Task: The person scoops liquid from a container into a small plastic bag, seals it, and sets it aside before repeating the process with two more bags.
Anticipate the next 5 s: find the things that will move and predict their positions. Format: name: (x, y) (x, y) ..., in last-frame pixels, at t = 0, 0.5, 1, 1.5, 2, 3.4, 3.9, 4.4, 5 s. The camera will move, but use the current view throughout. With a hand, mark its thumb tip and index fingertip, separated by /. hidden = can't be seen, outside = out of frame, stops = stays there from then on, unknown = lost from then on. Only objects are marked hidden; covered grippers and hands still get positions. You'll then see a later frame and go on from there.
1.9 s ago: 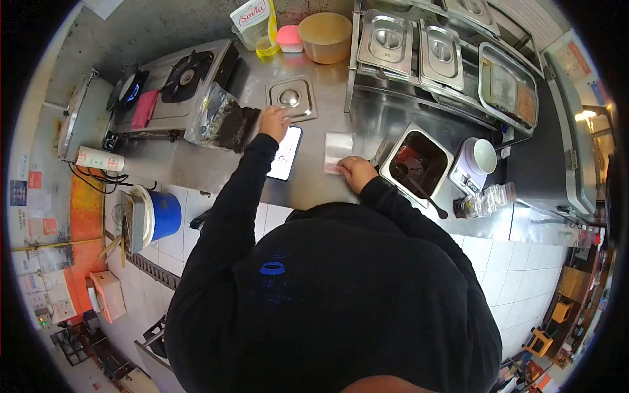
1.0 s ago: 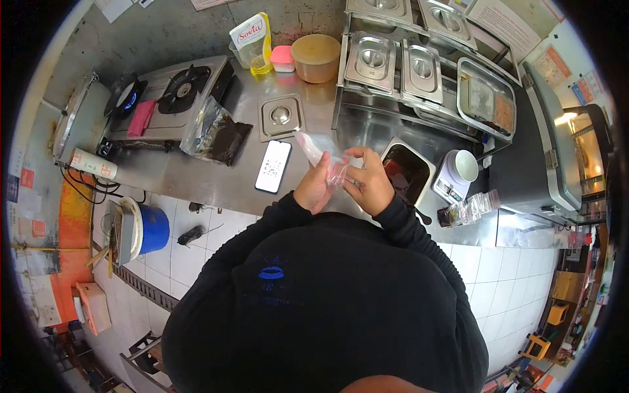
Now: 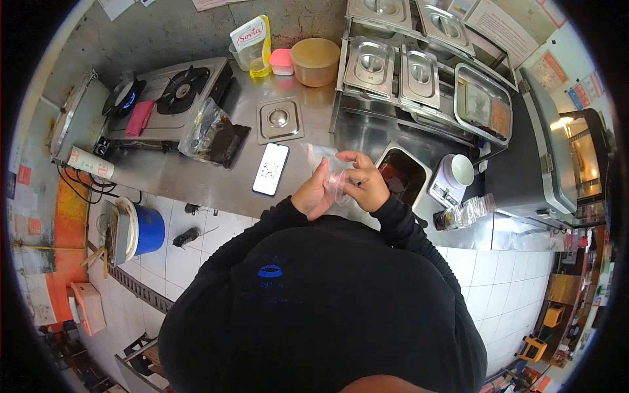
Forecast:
stack of small clear zip bags: (327, 167) (327, 171) (304, 171) (319, 167) (324, 163) stops
small clear zip bag: hidden hidden hidden hidden (316, 159) (370, 172) (367, 160) (373, 160) (412, 175)
black ladle: (416, 217) (416, 217) (416, 217) (416, 217) (416, 217) (416, 217) (416, 217) (414, 187) (423, 203)
open stainless steel sauce pan: (402, 176) (402, 176) (402, 176) (402, 176) (402, 176) (402, 176) (402, 176) (402, 176) (414, 189)
left hand: (322, 157)/(351, 168) (314, 158)/(346, 170) (303, 160)/(319, 166) (275, 169)/(285, 169) (316, 171)/(317, 172) (375, 181)/(370, 168) (378, 179)/(373, 154) (385, 167)/(381, 158) (421, 189)/(414, 176)
right hand: (340, 186)/(337, 181) (337, 188)/(338, 183) (353, 158)/(355, 155) (324, 184)/(319, 180) (327, 167)/(333, 162) (377, 174)/(380, 170) (403, 188)/(404, 182) (409, 181)/(410, 182) (420, 212)/(420, 211)

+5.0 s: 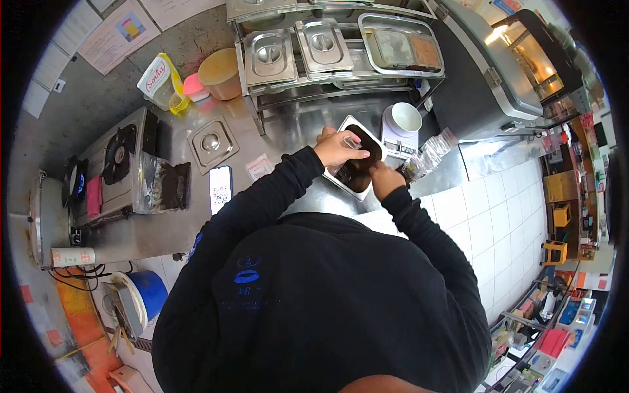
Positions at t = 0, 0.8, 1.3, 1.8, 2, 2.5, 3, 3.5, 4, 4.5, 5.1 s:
small clear zip bag: (350, 144) (362, 154) (362, 152) (335, 143) (329, 145) (349, 140) (350, 142) (335, 151) (351, 162) (397, 173) (409, 175)
black ladle: (366, 170) (378, 168) (355, 181) (362, 169) (369, 157) (375, 134) (376, 135) (357, 184) stops
left hand: (364, 154)/(354, 144) (370, 169)/(363, 151) (372, 167)/(364, 150) (343, 142)/(340, 137) (339, 157)/(330, 128) (364, 151)/(351, 119) (365, 149)/(354, 127) (353, 146)/(329, 129) (332, 137)/(337, 138) (338, 134)/(346, 138) (267, 169)/(265, 163)
right hand: (375, 176)/(374, 176) (383, 169)/(383, 170) (357, 187)/(358, 184) (374, 180)/(373, 180) (380, 170)/(380, 169) (393, 152)/(394, 147) (392, 157)/(393, 151) (356, 149)/(358, 140) (351, 149)/(358, 150) (368, 157)/(381, 153) (419, 170)/(420, 166)

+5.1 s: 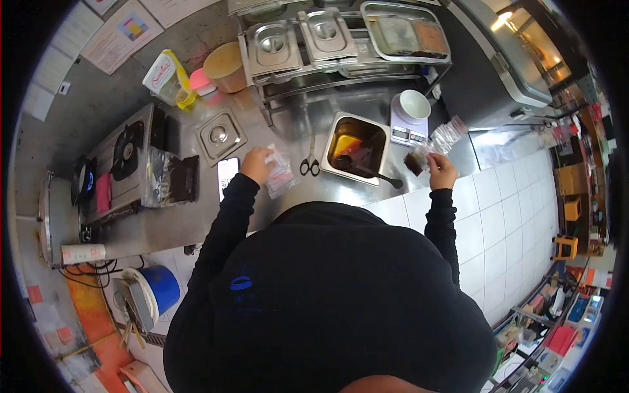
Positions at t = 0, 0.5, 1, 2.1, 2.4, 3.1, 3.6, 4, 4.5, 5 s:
small clear zip bag: (275, 157) (277, 152) (318, 143) (342, 138) (320, 130) (366, 135) (375, 145) (376, 140) (342, 133) (336, 133)
black ladle: (369, 172) (369, 172) hidden hidden (360, 165) (382, 153) (389, 155) (372, 181) (364, 163) (375, 130)
open stainless steel sauce pan: (356, 148) (356, 148) (356, 148) (356, 148) (356, 148) (364, 150) (370, 155) (369, 156) (350, 149) (347, 158)
left hand: (274, 159)/(273, 152) (273, 157)/(271, 156) (314, 133)/(309, 129) (347, 160)/(343, 123) (334, 141)/(324, 127) (376, 148)/(368, 136) (383, 161)/(378, 145) (384, 155)/(379, 141) (354, 133)/(353, 129) (350, 142)/(336, 113)
right hand: (428, 157)/(430, 153) (415, 134)/(416, 129) (327, 143)/(328, 149) (342, 151)/(343, 133) (363, 166)/(368, 161) (386, 161)/(387, 162) (392, 163)/(392, 164) (374, 186)/(375, 181) (374, 176)/(374, 172) (390, 150)/(390, 143)

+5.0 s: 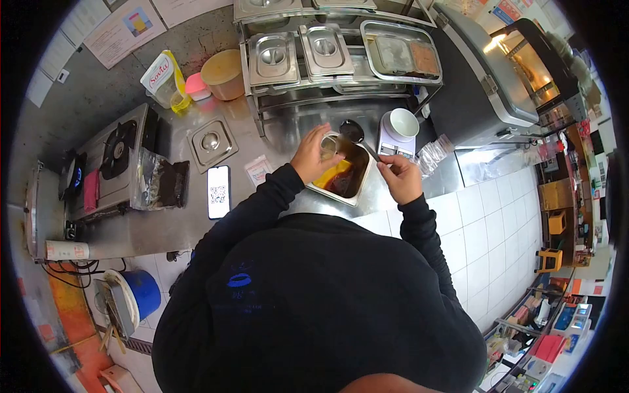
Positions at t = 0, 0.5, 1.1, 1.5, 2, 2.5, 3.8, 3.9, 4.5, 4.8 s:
small clear zip bag: (328, 147) (334, 145) (334, 148) (327, 143) (333, 144) (346, 146) (395, 180) stops
small clear zip bag: hidden hidden hidden hidden hidden hidden (283, 169) (294, 164) (331, 160) (330, 158)
black ladle: (367, 146) (365, 140) (354, 151) (363, 145) hidden hidden (348, 192) stops
left hand: (342, 157)/(330, 128) (349, 154)/(338, 129) (346, 152)/(340, 132) (342, 147)/(329, 133) (350, 155)/(328, 144) (343, 143)/(346, 147) (280, 164)/(276, 162) (292, 157)/(288, 155) (329, 160)/(324, 168) (323, 153)/(315, 157)
right hand: (380, 166)/(380, 159) (385, 160)/(385, 152) (377, 166)/(376, 160) (376, 164)/(377, 157) (336, 156)/(340, 148) (351, 148)/(357, 148) (397, 158)/(397, 152) (372, 161)/(371, 155) (327, 167)/(332, 175) (338, 155)/(344, 155)

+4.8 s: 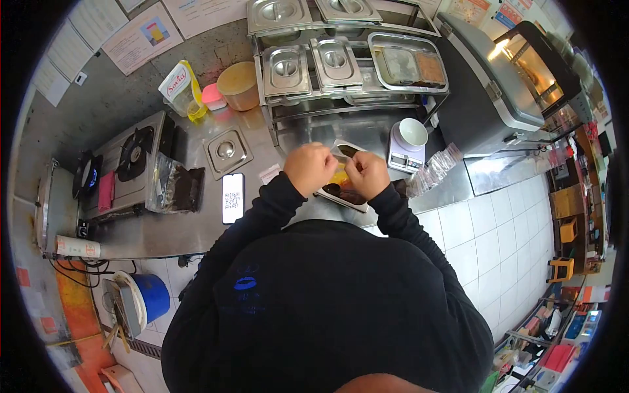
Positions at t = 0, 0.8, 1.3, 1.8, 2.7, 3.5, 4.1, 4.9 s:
small clear zip bag: (340, 164) (320, 161) (321, 171) (361, 161) (373, 164) (352, 155) (332, 154) (340, 153)
black ladle: (350, 195) (350, 195) (341, 171) (355, 190) (370, 186) (360, 187) (365, 147) (349, 150)
open stainless steel sauce pan: (347, 177) (347, 177) (343, 175) (363, 174) (366, 177) (360, 170) (348, 169) (348, 169)
left hand: (333, 160)/(326, 163) (335, 176)/(323, 156) (330, 150)/(336, 158) (371, 174)/(360, 165) (384, 180)/(372, 168) (366, 157)/(359, 158) (345, 162)/(334, 140) (353, 159)/(341, 146)
right hand: (347, 161)/(353, 161) (350, 172)/(352, 163) (356, 176)/(359, 176) (367, 192)/(369, 190) (380, 185)/(382, 185) (363, 198)/(363, 197) (380, 167)/(380, 161) (376, 165)/(376, 156)

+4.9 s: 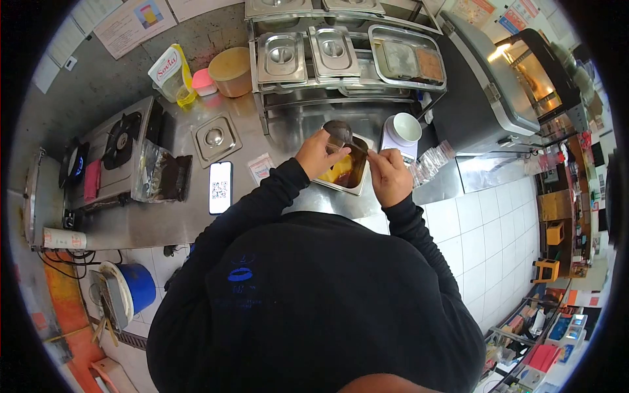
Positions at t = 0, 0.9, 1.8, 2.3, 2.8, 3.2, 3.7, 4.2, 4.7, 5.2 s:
small clear zip bag: (334, 145) (306, 164) (323, 156) (307, 142) (333, 140) (334, 141) (317, 142) (332, 153) (339, 171) (333, 204)
black ladle: (357, 146) (338, 174) (352, 186) (360, 159) (361, 134) (361, 140) (341, 178) (372, 171) (413, 162) (413, 162)
left hand: (347, 152)/(335, 137) (311, 164)/(310, 163) (329, 162)/(327, 158) (323, 148)/(311, 136) (350, 151)/(338, 137) (351, 151)/(338, 139) (336, 150)/(308, 142) (333, 150)/(329, 150) (336, 162)/(336, 169) (312, 191)/(314, 194)
right hand: (372, 159)/(372, 151) (349, 169)/(352, 168) (363, 187)/(365, 187) (374, 168)/(374, 170) (377, 153)/(378, 143) (373, 154)/(374, 146) (347, 160)/(348, 153) (346, 155)/(350, 153) (350, 176)/(358, 172) (348, 214)/(352, 205)

